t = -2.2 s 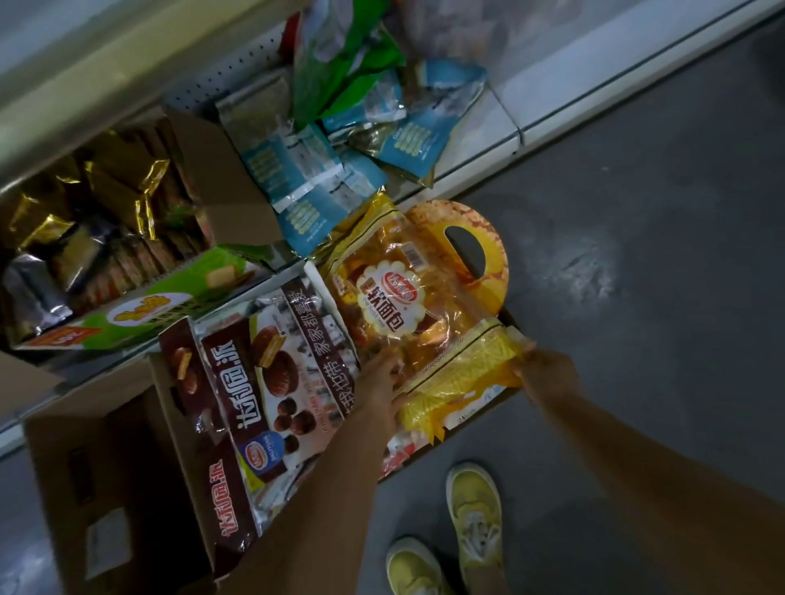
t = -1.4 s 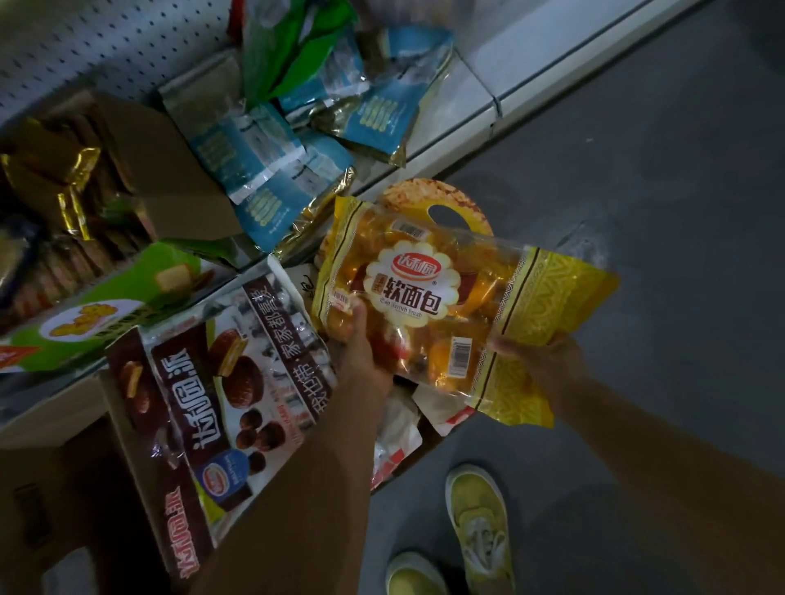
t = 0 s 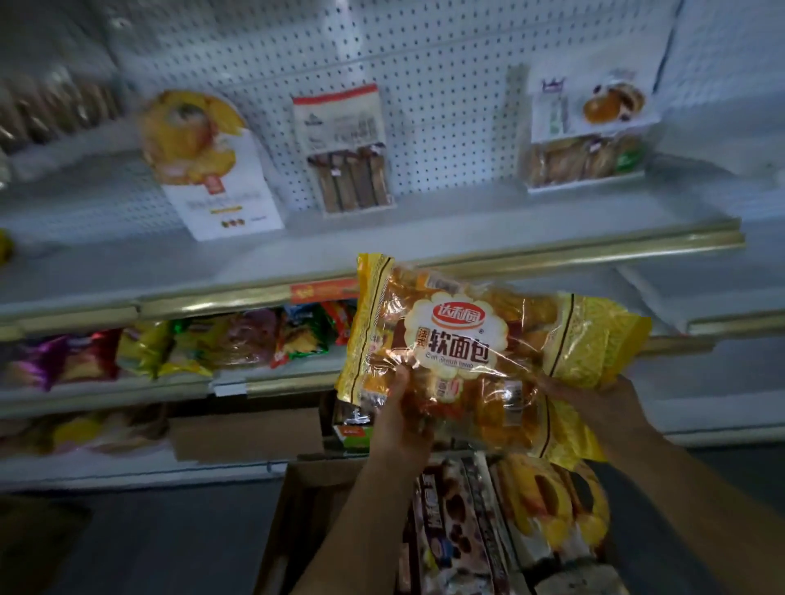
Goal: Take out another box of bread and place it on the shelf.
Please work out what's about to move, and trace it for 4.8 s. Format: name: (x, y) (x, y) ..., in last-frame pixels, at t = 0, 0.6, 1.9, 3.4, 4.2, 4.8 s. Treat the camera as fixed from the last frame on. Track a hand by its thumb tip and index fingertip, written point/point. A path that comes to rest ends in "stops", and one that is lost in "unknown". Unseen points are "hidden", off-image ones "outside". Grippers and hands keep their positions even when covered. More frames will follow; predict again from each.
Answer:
yellow bag of soft bread: (478, 359) (318, 150) outside outside outside hidden
left hand: (410, 369)/(428, 369) (235, 226)/(269, 233) outside outside (71, 118)/(85, 118) (420, 309)/(426, 312)
right hand: (529, 381)/(553, 364) (435, 183)/(457, 160) outside outside (174, 80)/(159, 66) (502, 294)/(497, 293)

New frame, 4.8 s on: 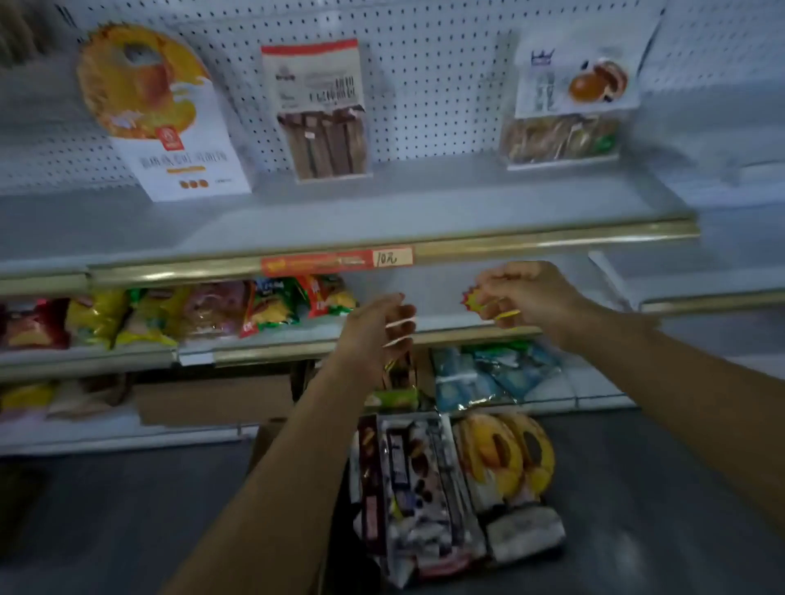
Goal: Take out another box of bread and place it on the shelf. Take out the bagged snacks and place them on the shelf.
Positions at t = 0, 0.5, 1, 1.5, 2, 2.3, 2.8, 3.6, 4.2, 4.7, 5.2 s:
brown chocolate pie bag with silver packets: (411, 485) (411, 485) (411, 485) (409, 481) (385, 472) (383, 474) (373, 465) (382, 308) (490, 101) outside outside
left hand: (401, 299)/(407, 303) (451, 438)/(459, 441) (415, 501)/(422, 505) (419, 522)/(414, 541) (378, 497)/(367, 519) (375, 497)/(360, 507) (353, 491)/(341, 488) (311, 376)/(312, 360) (355, 146)/(297, 156) outside outside
right hand: (481, 289)/(476, 287) (537, 443)/(530, 442) (467, 505)/(462, 501) (444, 511)/(450, 511) (415, 488)/(416, 504) (413, 464)/(417, 475) (409, 467)/(413, 473) (476, 314)/(470, 316) (763, 109)/(699, 130) outside unknown

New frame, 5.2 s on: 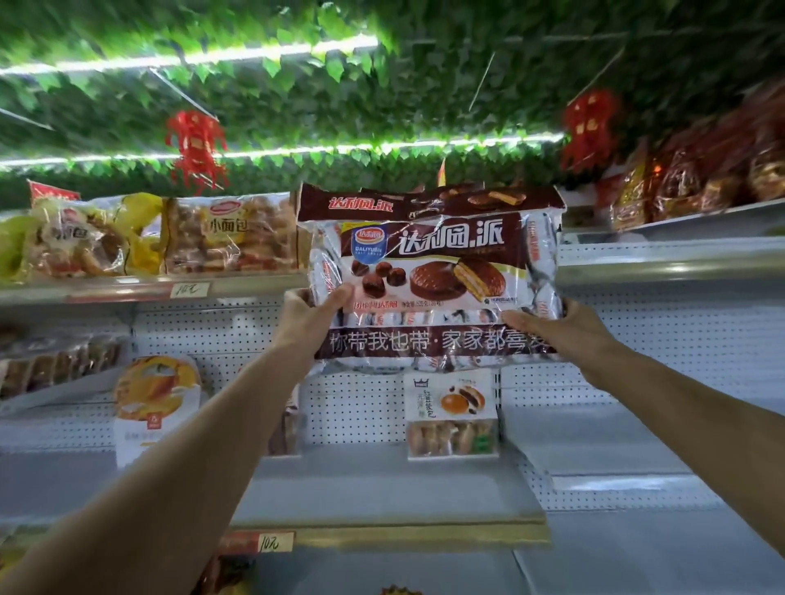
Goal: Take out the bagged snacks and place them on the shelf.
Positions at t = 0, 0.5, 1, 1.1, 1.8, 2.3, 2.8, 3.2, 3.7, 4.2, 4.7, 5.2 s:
brown chocolate pie bag with silver packets: (432, 276) (434, 193) (438, 192) (435, 197) (431, 219) stops
left hand: (353, 285)/(326, 294) (372, 198)/(335, 213) (388, 200)/(361, 200) (389, 207)/(364, 206) (386, 238)/(379, 239) (391, 235)/(383, 241) (396, 236)/(391, 228) (357, 318)/(363, 313) (279, 495)/(283, 494) outside outside outside
right hand: (499, 313)/(532, 299) (482, 221)/(524, 207) (472, 217)/(503, 202) (469, 223)/(499, 207) (462, 255)/(483, 244) (473, 249)/(489, 235) (457, 244)/(455, 239) (390, 308)/(384, 307) (324, 479)/(317, 478) outside outside outside

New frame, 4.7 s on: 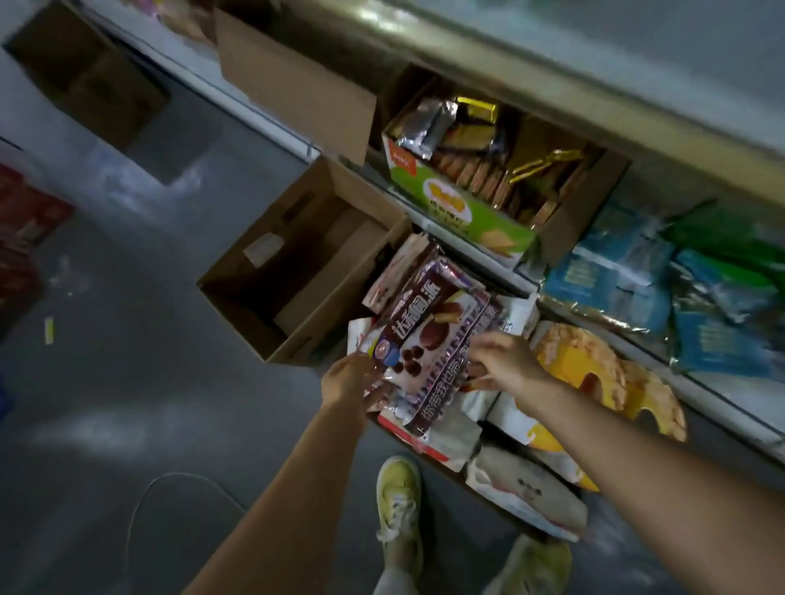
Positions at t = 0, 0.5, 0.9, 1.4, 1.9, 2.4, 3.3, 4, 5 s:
brown chocolate pie bag with purple packets: (427, 340) (422, 342) (422, 337) (406, 339) (371, 319) hidden hidden hidden hidden
left hand: (371, 369)/(372, 361) (393, 375)/(388, 387) (388, 365)/(382, 376) (361, 358)/(359, 370) (280, 366)/(289, 365) unknown
right hand: (472, 354)/(466, 347) (459, 348)/(463, 359) (459, 325)/(460, 343) (444, 324)/(453, 340) (439, 315)/(442, 312) unknown

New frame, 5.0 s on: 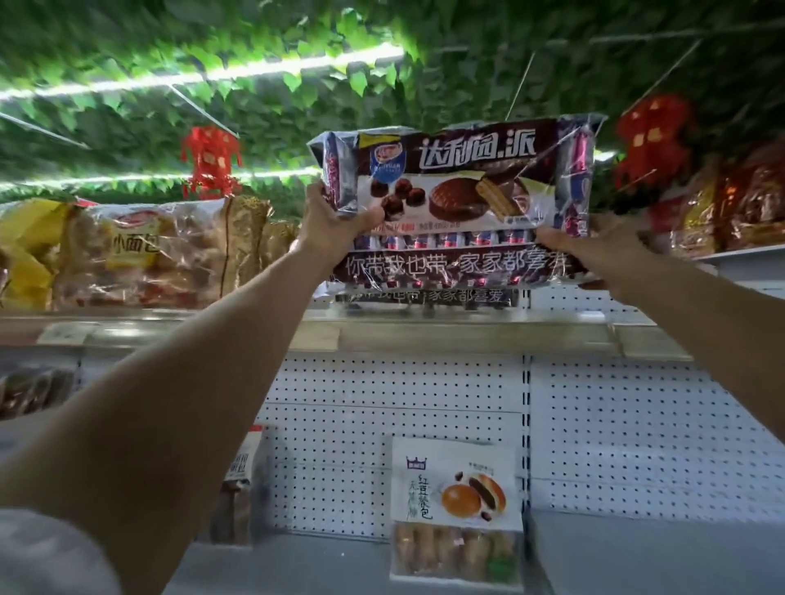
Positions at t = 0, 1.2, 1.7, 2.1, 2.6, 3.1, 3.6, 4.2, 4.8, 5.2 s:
brown chocolate pie bag with purple packets: (456, 202) (456, 245) (450, 247) stops
left hand: (386, 209)/(328, 190) (395, 255)/(350, 239) (364, 268)/(338, 248) (291, 399)/(293, 382) outside outside outside unknown
right hand: (527, 219)/(579, 214) (516, 281)/(544, 276) (499, 282)/(511, 258) (404, 382)/(403, 369) outside outside outside unknown

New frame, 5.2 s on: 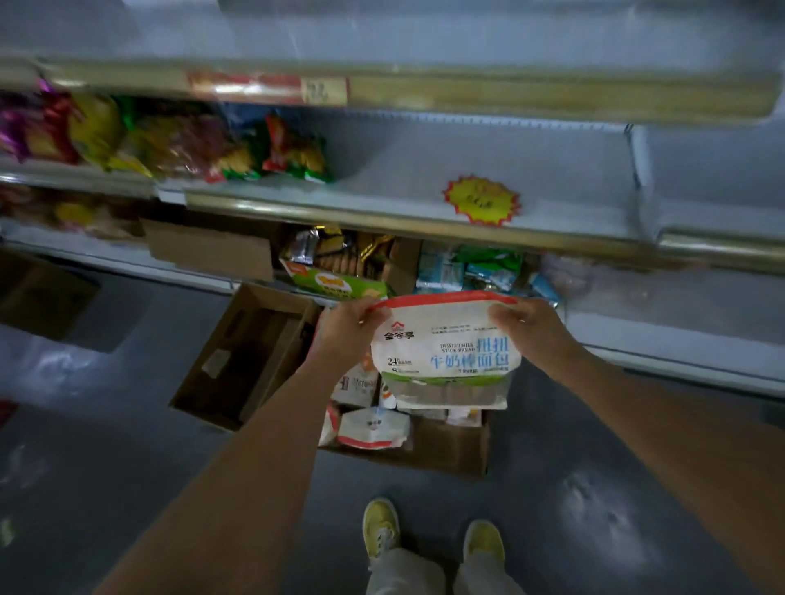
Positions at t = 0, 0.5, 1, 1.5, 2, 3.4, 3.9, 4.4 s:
white and green bag of milk stick bread: (445, 350) (460, 222) outside outside outside outside outside outside
left hand: (384, 311)/(393, 317) (312, 96)/(330, 112) outside outside/(349, 29) outside outside outside outside
right hand: (492, 311)/(493, 329) (569, 68)/(553, 119) outside unknown

